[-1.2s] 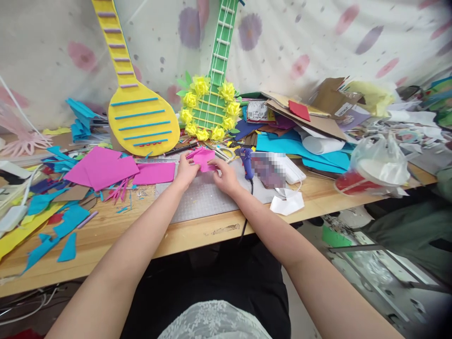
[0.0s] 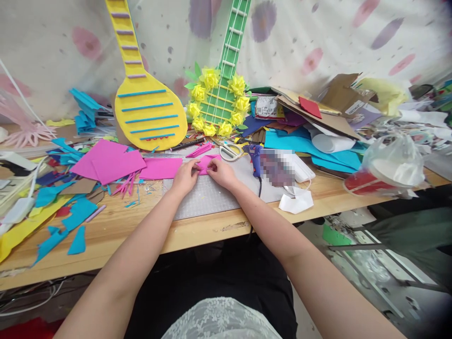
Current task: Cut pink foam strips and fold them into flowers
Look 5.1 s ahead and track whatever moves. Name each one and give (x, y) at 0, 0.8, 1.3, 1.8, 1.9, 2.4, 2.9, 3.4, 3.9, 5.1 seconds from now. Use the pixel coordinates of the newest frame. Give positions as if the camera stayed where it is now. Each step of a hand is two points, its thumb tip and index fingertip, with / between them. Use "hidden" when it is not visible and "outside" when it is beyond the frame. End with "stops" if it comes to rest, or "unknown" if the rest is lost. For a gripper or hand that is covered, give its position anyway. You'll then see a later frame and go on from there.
left hand: (197, 172)/(201, 162) (200, 171)/(203, 164) (201, 172)/(205, 172) (203, 172)/(205, 172) (203, 172)/(205, 172) (203, 172)/(204, 173) (200, 172)/(204, 172) (192, 172)/(201, 162) (196, 173)/(202, 166) (201, 171)/(201, 173)

